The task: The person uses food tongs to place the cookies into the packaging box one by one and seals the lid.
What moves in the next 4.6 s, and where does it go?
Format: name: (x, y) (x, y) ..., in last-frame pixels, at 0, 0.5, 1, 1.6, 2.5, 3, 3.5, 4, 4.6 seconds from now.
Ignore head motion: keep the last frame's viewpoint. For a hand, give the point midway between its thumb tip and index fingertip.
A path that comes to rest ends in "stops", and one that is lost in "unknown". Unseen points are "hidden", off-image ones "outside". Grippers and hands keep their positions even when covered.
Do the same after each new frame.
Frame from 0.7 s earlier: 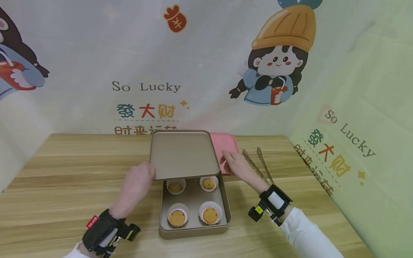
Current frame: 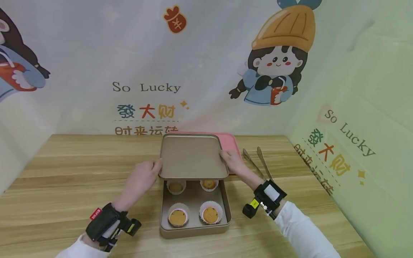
square bronze metal box lid: (193, 156) (196, 157) (193, 140) (192, 148) (195, 184) (195, 194) stops
left hand: (159, 166) (163, 156) (163, 137) (165, 144) (163, 182) (163, 194) stops
right hand: (214, 153) (218, 154) (217, 136) (214, 140) (213, 171) (212, 181) stops

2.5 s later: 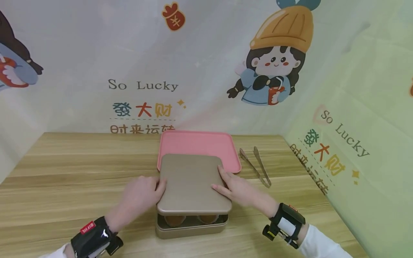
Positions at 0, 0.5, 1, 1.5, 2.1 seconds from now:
square bronze metal box lid: (193, 183) (193, 194) stops
left hand: (160, 181) (160, 193) stops
right hand: (210, 171) (210, 181) stops

